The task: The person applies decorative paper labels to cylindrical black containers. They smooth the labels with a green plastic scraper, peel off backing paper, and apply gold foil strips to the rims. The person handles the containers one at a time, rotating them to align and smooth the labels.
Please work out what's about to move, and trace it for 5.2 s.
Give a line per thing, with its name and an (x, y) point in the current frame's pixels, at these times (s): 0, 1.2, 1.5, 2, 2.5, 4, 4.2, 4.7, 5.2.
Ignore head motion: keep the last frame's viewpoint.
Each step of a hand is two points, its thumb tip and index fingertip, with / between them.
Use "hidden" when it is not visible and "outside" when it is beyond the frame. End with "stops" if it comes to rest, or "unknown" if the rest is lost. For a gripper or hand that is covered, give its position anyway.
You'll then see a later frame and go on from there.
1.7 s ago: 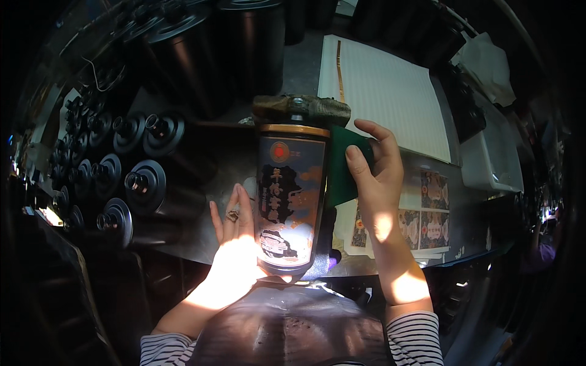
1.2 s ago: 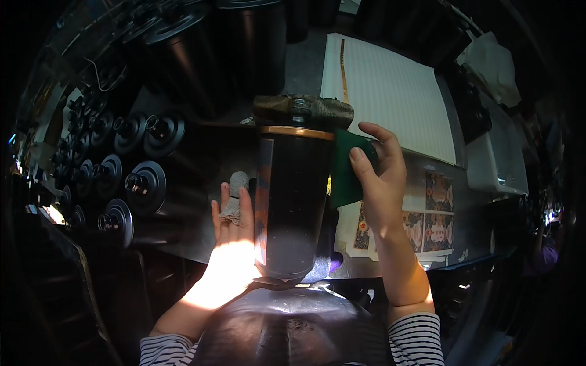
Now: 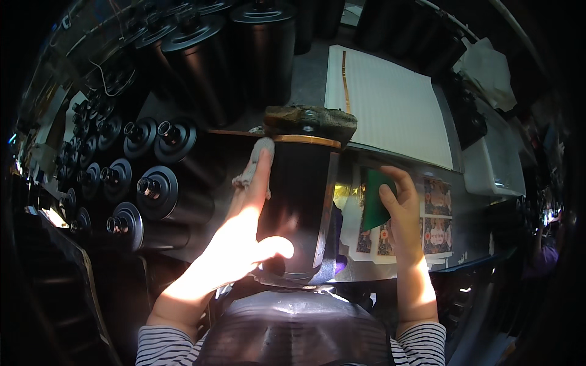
black bottle with label and gold rim: (300, 209) (298, 201) (298, 201) (298, 201) (298, 201) (307, 205) (304, 209) (293, 207) (277, 211)
green plastic scraper: (375, 199) hidden hidden (343, 328) (341, 307) (338, 304) (338, 306) (328, 306) (328, 308)
gold foil strip: (345, 81) (392, 146) (427, 315) (291, 320) (276, 285) (266, 278) (264, 281) (274, 285) (295, 286)
left hand: (304, 246)/(269, 157) (357, 278)/(367, 241) (351, 321)/(355, 309) (276, 295)/(273, 291) (278, 271)/(266, 273) (280, 283)/(284, 267) (280, 291)/(283, 276) (251, 285)/(256, 268) (290, 276)/(282, 253)
right hand: (381, 185)/(384, 168) (379, 199)/(382, 191) (374, 335)/(383, 303) (321, 298)/(323, 292) (324, 272)/(329, 270) (318, 271)/(332, 266) (318, 274)/(332, 270) (306, 274)/(320, 274) (306, 270)/(306, 269)

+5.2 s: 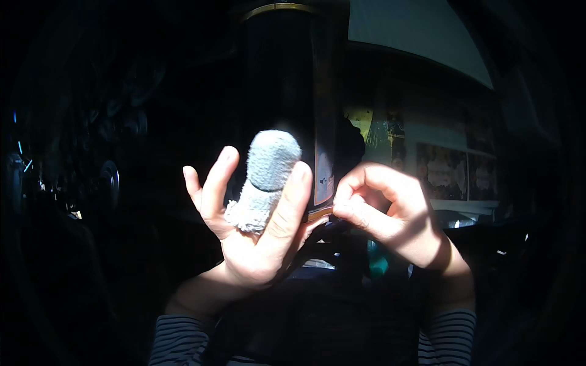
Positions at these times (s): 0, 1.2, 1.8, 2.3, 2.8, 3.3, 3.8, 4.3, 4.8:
black bottle with label and gold rim: (288, 110) (292, 130) (290, 124) (294, 125) (308, 127) (315, 127) (331, 126) (336, 120) (355, 121)
green plastic scraper: (377, 261) (364, 268) (361, 270) (375, 260) (382, 262) (381, 259) (405, 268) (404, 260) (416, 270)
gold foil strip: (319, 214) (307, 220) (292, 223) (306, 219) (325, 222) (316, 221) (328, 224) (363, 216) (352, 224)
left hand: (319, 216)/(301, 171) (294, 238)/(258, 208) (286, 225)/(242, 166) (330, 229)/(333, 207) (312, 238)/(307, 223) (329, 223)/(281, 155) (346, 241)/(349, 229) (342, 236)/(347, 227) (342, 233)/(303, 173)
right hand: (342, 199)/(342, 200) (328, 212)/(332, 209) (324, 218)/(335, 217) (353, 195)/(343, 204) (346, 217)/(354, 216) (350, 216)/(359, 215) (378, 204)/(370, 213) (387, 189)/(376, 209) (386, 221)/(390, 219)

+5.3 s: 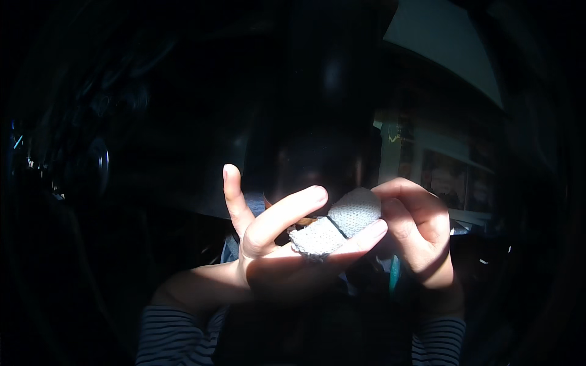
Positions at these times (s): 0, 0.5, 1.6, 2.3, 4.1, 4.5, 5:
black bottle with label and gold rim: (331, 105) (256, 126) (249, 120) (239, 122) (431, 364) (416, 309) (429, 280)
green plastic scraper: (395, 273) hidden (254, 233) (240, 234) outside (409, 318) (420, 284)
gold foil strip: (307, 221) (264, 225) hidden (234, 216) hidden hidden hidden
left hand: (352, 231)/(341, 186) (262, 238)/(239, 227) (262, 216)/(231, 116) (221, 234)/(199, 178) outside (260, 156)/(300, 135) (249, 113)/(280, 95)
right hand: (376, 204)/(364, 207) (284, 227)/(289, 225) (269, 232)/(300, 185) (247, 254)/(219, 256) outside/(449, 350) (426, 312)/(422, 314) (433, 280)/(430, 284)

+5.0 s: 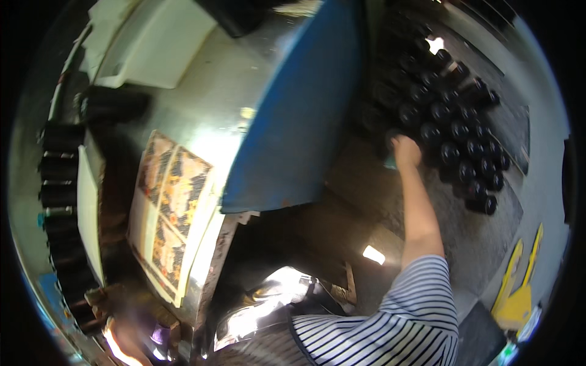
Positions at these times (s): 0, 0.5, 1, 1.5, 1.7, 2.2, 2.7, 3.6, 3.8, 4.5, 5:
green plastic scraper: (390, 162) (247, 94) (114, 95) (69, 268) (88, 350) (110, 277) (80, 216) (96, 194) (94, 193) (87, 187) (78, 171)
black cylindrical bottle: (119, 104) (119, 104) (120, 100) (89, 280) (124, 336) (133, 316) (130, 319) (127, 324) stops
white backing paper sheet: (89, 210) (89, 210) (89, 210) (89, 210) (89, 210) (89, 210) (82, 197) (88, 174) (89, 172) (92, 171) (85, 154)
left hand: (114, 327)/(112, 320) (120, 328)/(118, 318) (134, 354)/(128, 344) (134, 346)/(121, 332) outside/(108, 324) (117, 328)/(114, 307) (113, 332)/(117, 308) (81, 303)/(70, 290) (84, 243)/(82, 229) (84, 213)/(84, 194) (89, 206)/(92, 195)
right hand: (392, 140)/(398, 145) (224, 42)/(221, 41) (93, 93)/(97, 83) (42, 270)/(39, 269) (80, 336)/(79, 326) (102, 271)/(99, 271) (64, 204)/(68, 207) (87, 203)/(76, 174) (82, 197)/(77, 178) (72, 184)/(74, 174) (60, 168)/(60, 154)

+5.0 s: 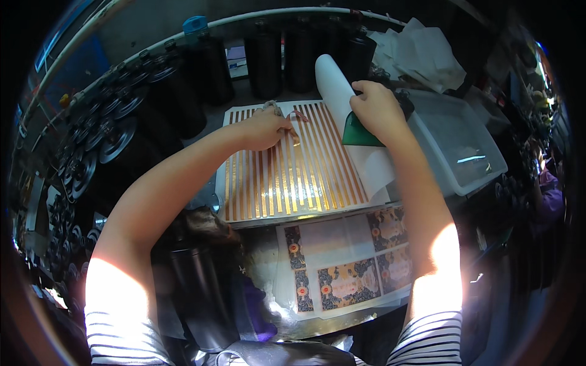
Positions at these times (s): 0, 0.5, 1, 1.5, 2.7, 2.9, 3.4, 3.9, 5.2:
green plastic scraper: (359, 132) (441, 141) (515, 221) (494, 144) (425, 248) (408, 265) outside (251, 317) (278, 357)
black cylindrical bottle: (201, 295) (201, 295) (201, 295) (201, 295) (201, 295) (208, 289) (210, 289) (222, 283) (222, 283)
white backing paper sheet: (353, 119) (402, 134) (443, 137) (446, 57) hidden hidden hidden hidden hidden
ornate decorative label: (387, 228) (387, 228) (387, 228) (387, 228) (383, 222) (396, 245) outside (203, 306) (227, 281)
left hand: (280, 132)/(290, 129) (282, 114)/(286, 99) (318, 113)/(331, 101) (176, 241)/(212, 212) (162, 305)/(153, 281) (186, 303)/(172, 244) (185, 297)/(168, 248) (170, 268)/(172, 269) (203, 327)/(198, 321)
right hand: (356, 99)/(357, 84) (439, 90)/(433, 69) (522, 166)/(516, 120) (498, 103)/(486, 101) (385, 216)/(389, 207) (411, 232)/(410, 225) outside (221, 259)/(229, 263) (256, 321)/(263, 320)

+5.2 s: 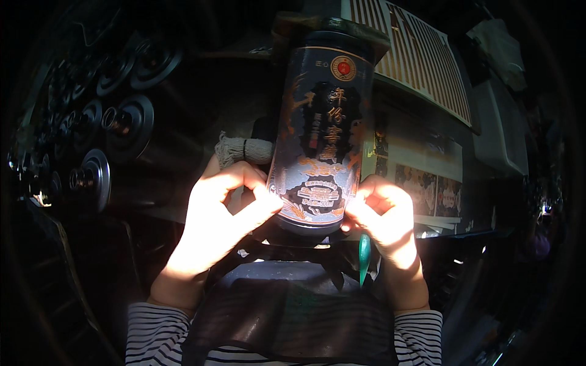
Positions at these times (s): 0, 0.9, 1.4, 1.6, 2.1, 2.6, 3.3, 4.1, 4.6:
green plastic scraper: (364, 256) (366, 200) (377, 214) (370, 226) (381, 211) (412, 196) (246, 221) (301, 169) (304, 47)
black cylindrical bottle: (322, 137) (314, 139) (322, 137) (326, 139) (328, 143) (337, 144) (334, 128) (334, 126) (292, 137)
ornate decorative label: (322, 139) (321, 131) (324, 133) (326, 134) (328, 117) (302, 114) (324, 125) (335, 119) (292, 136)
left hand: (273, 202)/(266, 193) (287, 121)/(271, 62) (276, 169)/(269, 67) (287, 217)/(280, 85) (298, 198)/(294, 63) (284, 221)/(276, 128) (243, 177)/(253, 136) (289, 223)/(261, 128) (269, 215)/(240, 142)
right hand: (346, 201)/(352, 202) (352, 171)/(377, 81) (361, 219)/(388, 82) (347, 224)/(383, 103) (363, 213)/(396, 91) (416, 141)/(390, 99) (321, 149)/(288, 104) (341, 155)/(312, 121) (316, 110)/(308, 63)

